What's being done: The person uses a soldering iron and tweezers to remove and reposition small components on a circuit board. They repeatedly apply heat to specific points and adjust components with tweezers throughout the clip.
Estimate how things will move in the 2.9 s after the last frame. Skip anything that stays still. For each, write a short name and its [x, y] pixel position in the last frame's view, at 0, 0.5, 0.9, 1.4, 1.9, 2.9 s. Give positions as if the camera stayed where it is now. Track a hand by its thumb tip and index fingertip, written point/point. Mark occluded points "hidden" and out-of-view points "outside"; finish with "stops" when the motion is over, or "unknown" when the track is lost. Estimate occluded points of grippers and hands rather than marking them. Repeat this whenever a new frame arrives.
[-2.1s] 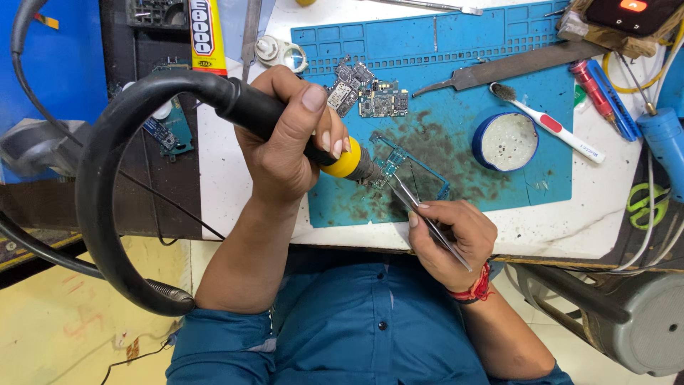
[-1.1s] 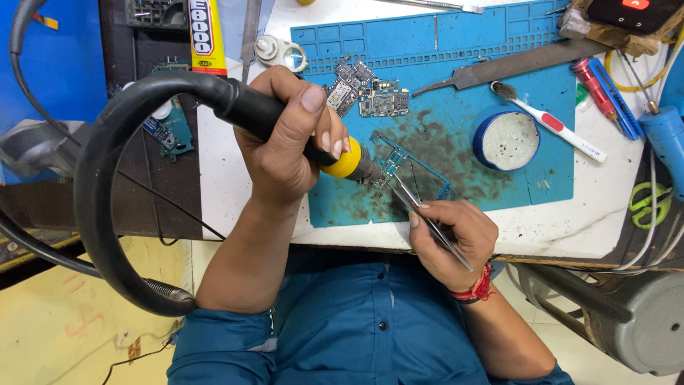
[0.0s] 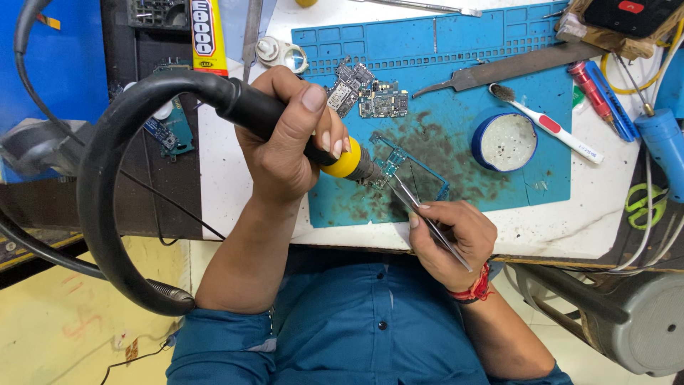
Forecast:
black and yellow hot air soldering gun: [277, 120] [277, 121] [281, 123] [276, 117] [283, 116] outside
left hand: [314, 95]/[307, 121] [315, 96]/[309, 123] [318, 96]/[311, 123] [316, 93]/[309, 117] [321, 95]/[314, 121] outside
right hand: [415, 216]/[425, 209] [416, 215]/[425, 209] [418, 214]/[427, 209] [419, 214]/[429, 209] [422, 212]/[432, 207] [427, 226]/[437, 223]

